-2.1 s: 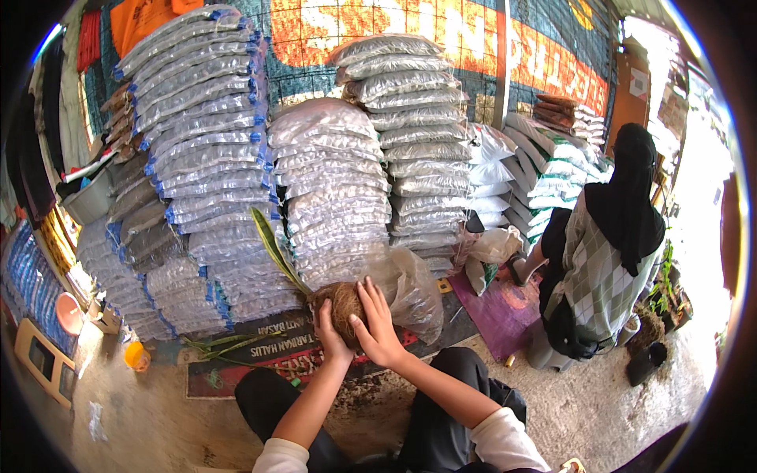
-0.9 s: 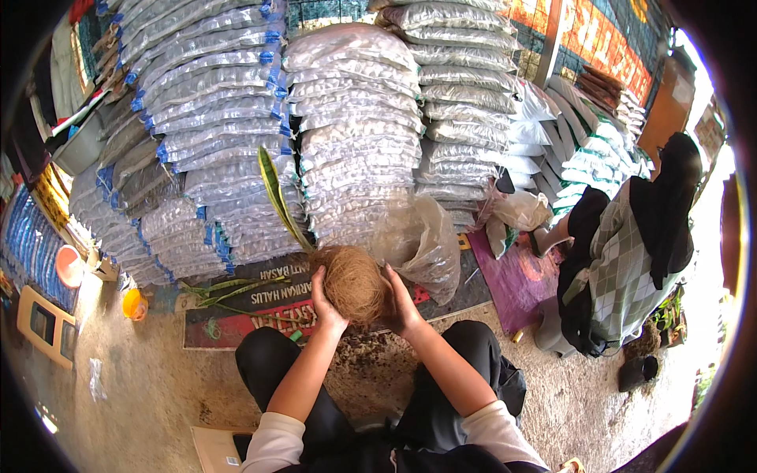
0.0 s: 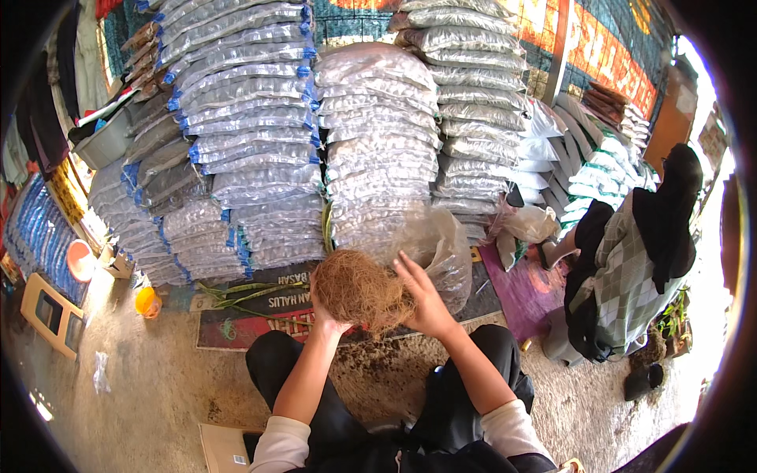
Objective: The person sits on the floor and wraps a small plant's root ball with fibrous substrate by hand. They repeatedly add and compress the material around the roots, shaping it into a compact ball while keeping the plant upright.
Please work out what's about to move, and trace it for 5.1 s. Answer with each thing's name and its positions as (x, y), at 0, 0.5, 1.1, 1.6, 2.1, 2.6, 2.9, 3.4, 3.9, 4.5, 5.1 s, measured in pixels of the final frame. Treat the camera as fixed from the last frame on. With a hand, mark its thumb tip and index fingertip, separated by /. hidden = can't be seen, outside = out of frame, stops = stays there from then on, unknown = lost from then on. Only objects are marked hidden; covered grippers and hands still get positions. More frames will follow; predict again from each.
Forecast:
snake plant with coconut-fiber root ball: (352, 287) (359, 285) (368, 290) (375, 290) (399, 271) (427, 259) (406, 273) (369, 286) (339, 278) (382, 288) (385, 281)
left hand: (317, 267)/(347, 256) (327, 270)/(360, 257) (343, 273)/(367, 256) (340, 273)/(371, 262) (371, 256)/(392, 250) (409, 274)/(387, 255) (393, 272)/(363, 252) (349, 271)/(369, 266) (341, 274)/(311, 277) (381, 295)/(359, 270) (371, 292)/(359, 282)
right hand: (394, 308)/(395, 262) (383, 351)/(386, 282) (368, 315)/(363, 272) (401, 296)/(392, 260) (391, 296)/(418, 255) (413, 278)/(450, 252) (394, 297)/(429, 263) (371, 320)/(389, 265) (395, 288)/(414, 262) (398, 288)/(386, 284) (389, 289)/(393, 277)

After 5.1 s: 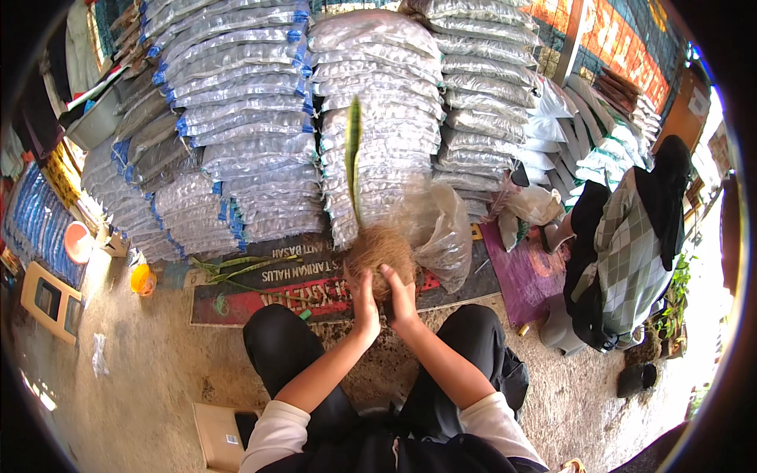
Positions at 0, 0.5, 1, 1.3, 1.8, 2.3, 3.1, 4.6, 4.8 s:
snake plant with coconut-fiber root ball: (380, 260) (369, 269) (367, 268) (369, 276) (376, 281) (382, 286) (374, 278) (388, 284) (386, 282)
left hand: (364, 272)/(353, 259) (335, 258)/(359, 252) (337, 262)/(356, 246) (344, 254)/(370, 248) (346, 255)/(371, 252) (356, 257)/(382, 254) (350, 259)/(370, 256) (383, 275)/(372, 250) (382, 274)/(377, 252)
right hand: (383, 268)/(389, 255) (363, 286)/(377, 261) (342, 324)/(333, 286) (360, 293)/(372, 240) (379, 280)/(385, 250) (378, 272)/(380, 265) (365, 302)/(371, 247) (380, 290)/(390, 259) (381, 290)/(391, 258)

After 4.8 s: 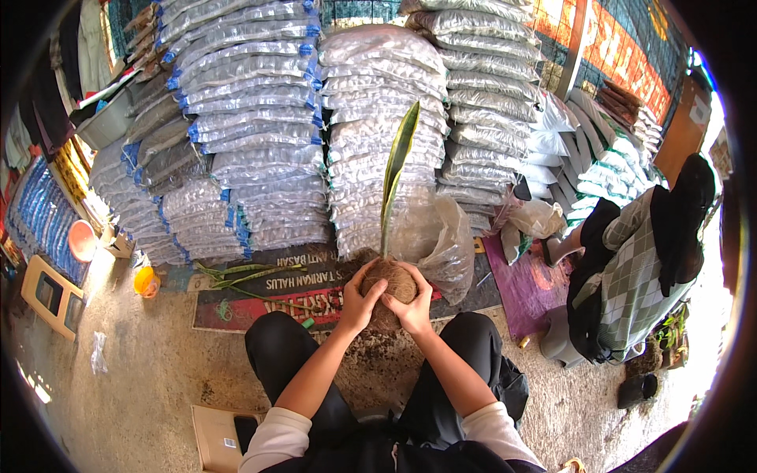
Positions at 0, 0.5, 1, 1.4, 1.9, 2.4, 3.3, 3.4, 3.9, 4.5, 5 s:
snake plant with coconut-fiber root ball: (388, 287) (389, 284) (380, 291) (385, 291) (384, 293) (351, 280) (345, 275) (345, 274) (337, 270) (336, 268) (344, 273)
left hand: (385, 280)/(380, 259) (390, 287)/(384, 262) (384, 280)/(384, 271) (384, 276)/(382, 269) (388, 285)/(383, 269) (325, 261)/(347, 257) (313, 260)/(337, 251) (315, 259)/(336, 250) (308, 260)/(333, 248) (338, 267)/(308, 256) (311, 266)/(332, 249)
right hand: (383, 295)/(394, 264) (387, 291)/(399, 259) (396, 275)/(406, 254) (393, 273)/(392, 265) (401, 270)/(394, 266) (372, 306)/(390, 253) (394, 275)/(405, 252) (391, 276)/(404, 252) (364, 307)/(364, 292) (366, 268)/(365, 261) (398, 260)/(375, 264)

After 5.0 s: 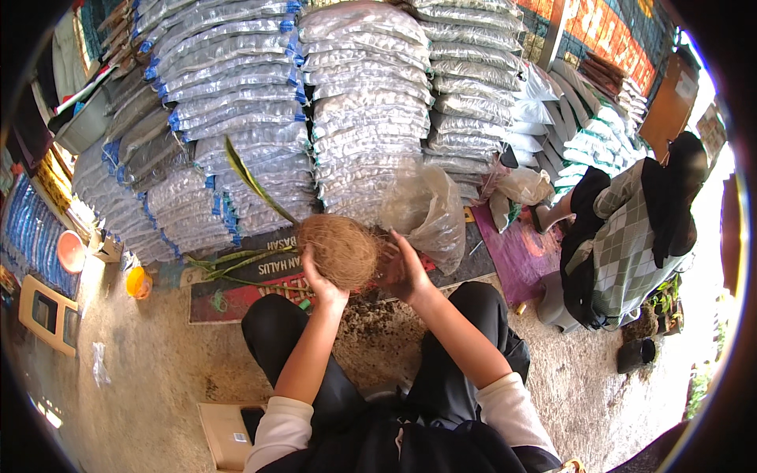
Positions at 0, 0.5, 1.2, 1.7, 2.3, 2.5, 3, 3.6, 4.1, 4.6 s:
snake plant with coconut-fiber root ball: (337, 251) (329, 248) (355, 253) (367, 254) (364, 257) (363, 256) (368, 255) (365, 257) (353, 250) (361, 254)
left hand: (304, 246)/(323, 228) (291, 243)/(321, 226) (323, 240)/(355, 231) (334, 239)/(365, 230) (344, 240)/(366, 232) (344, 242)/(363, 235) (338, 241)/(363, 234) (346, 241)/(357, 238) (329, 238)/(336, 232) (374, 252)/(347, 234)
right hand: (392, 233)/(368, 239) (366, 281)/(364, 270) (356, 285)/(338, 253) (365, 320)/(345, 302) (359, 267)/(374, 212) (358, 264)/(377, 217) (352, 288)/(343, 254) (392, 239)/(405, 208) (400, 239)/(402, 229) (386, 239)/(384, 224)

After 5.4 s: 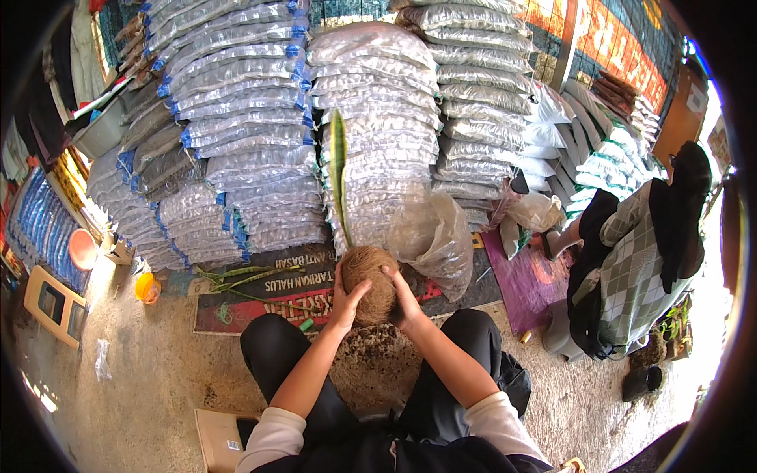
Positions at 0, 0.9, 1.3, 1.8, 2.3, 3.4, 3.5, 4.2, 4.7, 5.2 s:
snake plant with coconut-fiber root ball: (369, 284) (381, 270) (364, 277) (363, 284) (372, 282) (380, 277) (373, 284) (368, 295) (376, 299) (367, 294)
left hand: (366, 279)/(351, 256) (340, 262)/(367, 252) (330, 270)/(358, 260) (332, 276)/(360, 266) (334, 273)/(344, 265) (331, 279)/(357, 266) (327, 278)/(353, 268) (346, 279)/(360, 276) (350, 278)/(367, 274) (340, 274)/(359, 268)
right hand: (386, 267)/(370, 269) (394, 269)/(390, 260) (388, 268)/(396, 256) (376, 273)/(380, 257) (388, 275)/(374, 269) (379, 285)/(396, 258) (370, 295)/(388, 259) (379, 281)/(392, 244) (385, 272)/(391, 264) (359, 296)/(373, 264)

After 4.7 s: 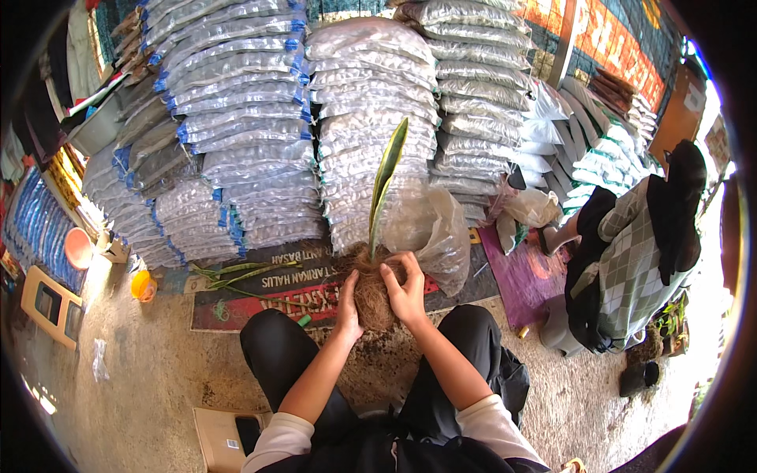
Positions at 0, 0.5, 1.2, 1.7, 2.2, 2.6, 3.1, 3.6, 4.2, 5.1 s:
snake plant with coconut-fiber root ball: (375, 294) (366, 289) (364, 281) (371, 279) (369, 285) (369, 285) (369, 294) (347, 284) (347, 282) (341, 277)
left hand: (349, 273)/(365, 269) (338, 270)/(357, 263) (328, 270)/(339, 263) (366, 280)/(351, 247) (366, 280)/(358, 259) (356, 277)/(356, 266) (354, 275)/(361, 269) (322, 266)/(344, 260) (320, 265)/(342, 257) (346, 272)/(312, 268)
right hand: (384, 267)/(390, 259) (358, 291)/(371, 259) (358, 292)/(374, 257) (359, 297)/(376, 256) (364, 305)/(379, 256) (362, 298)/(379, 261) (365, 287)/(376, 259) (365, 291)/(382, 247) (366, 288)/(369, 274) (376, 274)/(363, 269)

